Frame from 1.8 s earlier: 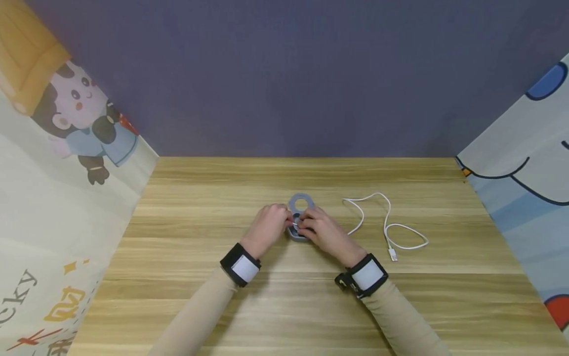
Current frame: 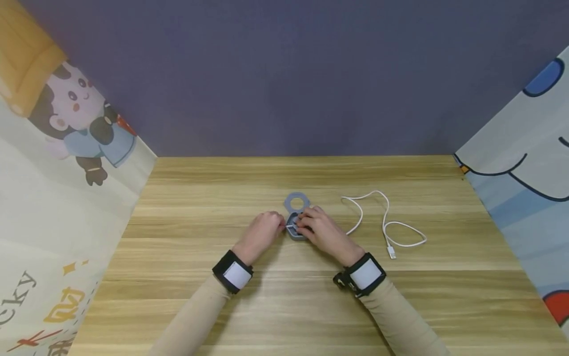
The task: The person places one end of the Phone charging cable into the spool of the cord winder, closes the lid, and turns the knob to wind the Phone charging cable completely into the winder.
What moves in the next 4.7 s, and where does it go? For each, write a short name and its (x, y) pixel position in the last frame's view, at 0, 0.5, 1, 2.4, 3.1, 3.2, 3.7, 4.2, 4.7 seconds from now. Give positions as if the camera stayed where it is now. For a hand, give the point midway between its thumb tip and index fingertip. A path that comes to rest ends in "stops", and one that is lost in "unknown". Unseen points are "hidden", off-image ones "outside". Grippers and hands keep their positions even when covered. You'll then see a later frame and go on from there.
left hand: (286, 229) (286, 229) (288, 223) (300, 228) stops
right hand: (298, 230) (298, 230) (299, 230) (299, 231) (301, 203) (300, 199) (298, 197) stops

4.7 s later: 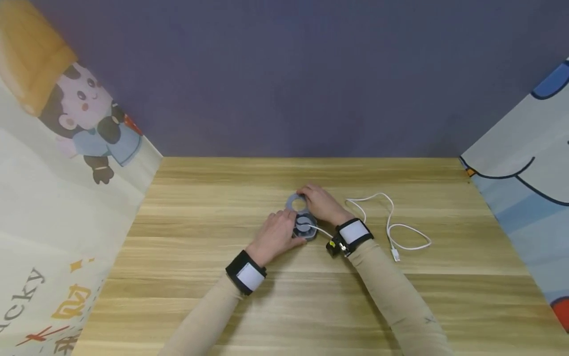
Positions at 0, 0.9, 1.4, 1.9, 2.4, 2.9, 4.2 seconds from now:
right hand: (302, 195) (304, 192) (304, 188) (306, 190) (306, 198) (308, 207) (309, 227)

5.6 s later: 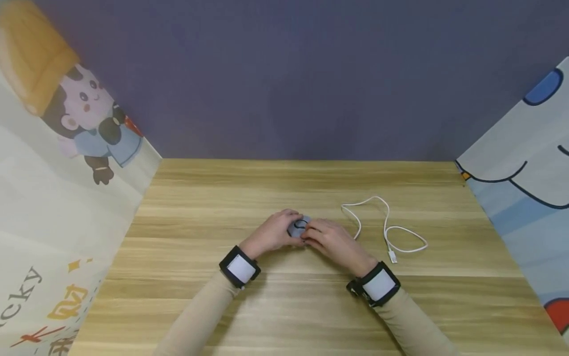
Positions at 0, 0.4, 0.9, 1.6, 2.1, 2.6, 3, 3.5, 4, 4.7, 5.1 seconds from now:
right hand: (306, 242) (308, 238) (313, 229) (315, 228) (314, 229) (306, 229) stops

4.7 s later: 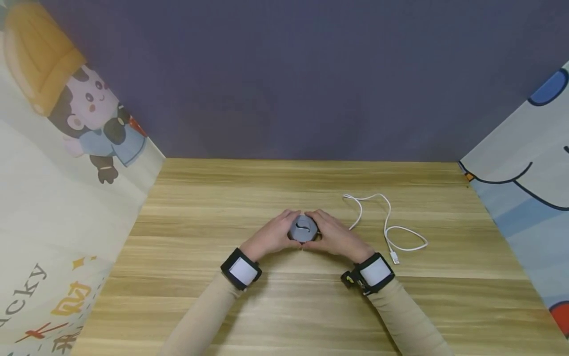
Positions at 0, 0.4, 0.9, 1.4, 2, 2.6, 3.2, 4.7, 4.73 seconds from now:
gray cord winder with hinged lid: (303, 229) (303, 227) (306, 221) (309, 219) (311, 219) (313, 220) (317, 220) (322, 219) (322, 219)
white phone charging cable: (379, 194) (379, 194) (378, 194) (377, 194) (377, 195) (375, 196) (371, 198) (364, 203) (364, 203)
left hand: (304, 230) (299, 230) (299, 225) (296, 221) (295, 221) (290, 223) (281, 224) (269, 225) (268, 225)
right hand: (306, 231) (307, 230) (310, 223) (313, 221) (314, 221) (317, 222) (321, 222) (325, 221) (326, 221)

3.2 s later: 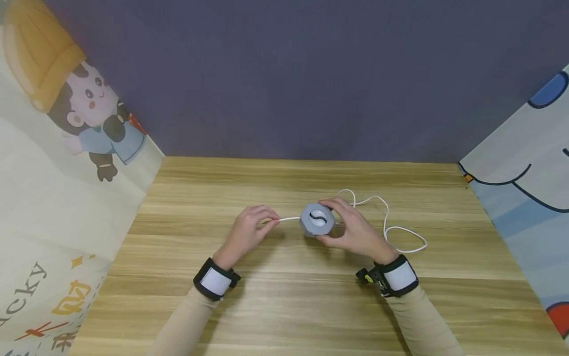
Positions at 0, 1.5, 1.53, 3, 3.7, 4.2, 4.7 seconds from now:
white phone charging cable: (372, 198) (365, 203) (365, 203) (359, 209) stops
left hand: (281, 223) (269, 224) (269, 224) (296, 224) (294, 223) (288, 223) (283, 223)

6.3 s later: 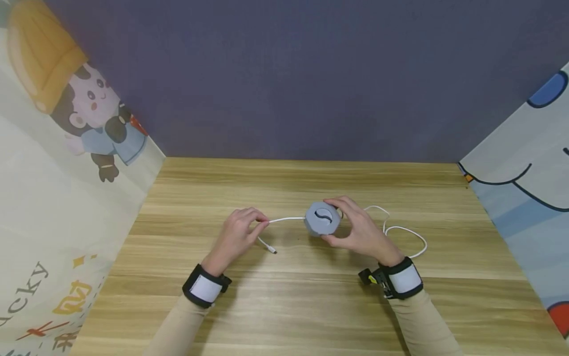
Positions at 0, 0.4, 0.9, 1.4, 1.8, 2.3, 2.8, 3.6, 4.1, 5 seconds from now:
white phone charging cable: (365, 208) (367, 209) (367, 210) (348, 216) (308, 217) (305, 218) stops
left hand: (270, 225) (266, 226) (262, 226) (258, 230) (259, 234) (273, 228) (298, 223) (298, 221) (292, 221) (284, 220)

